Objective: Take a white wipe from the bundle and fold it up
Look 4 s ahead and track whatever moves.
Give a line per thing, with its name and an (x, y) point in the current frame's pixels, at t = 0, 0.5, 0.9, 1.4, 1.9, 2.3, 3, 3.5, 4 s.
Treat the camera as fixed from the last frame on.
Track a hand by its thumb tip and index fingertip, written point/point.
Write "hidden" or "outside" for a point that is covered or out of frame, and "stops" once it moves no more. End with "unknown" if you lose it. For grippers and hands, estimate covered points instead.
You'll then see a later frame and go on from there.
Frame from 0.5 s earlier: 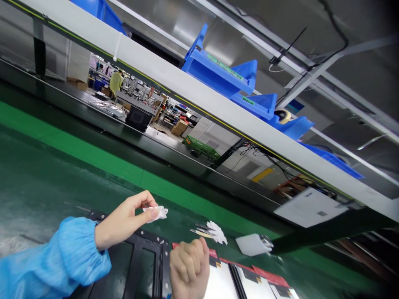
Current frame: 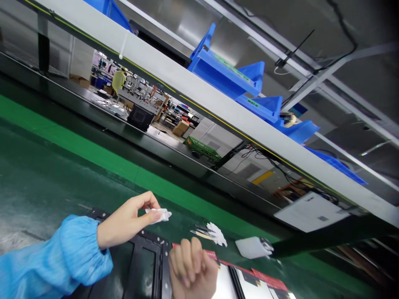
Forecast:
small crumpled white wipe: (161, 215) (136, 166) (138, 168) (146, 181) (157, 218) (161, 229) (164, 219) stops
left hand: (160, 208)/(158, 211) (136, 163)/(134, 168) (138, 165)/(134, 172) (145, 178)/(141, 180) (160, 215)/(155, 217) (156, 222)/(158, 224) unknown
right hand: (195, 246)/(190, 268) (112, 252)/(107, 226) (112, 251)/(108, 225) (108, 253)/(105, 227) (170, 224)/(164, 213) (161, 226)/(160, 223) (172, 222)/(170, 220) stops

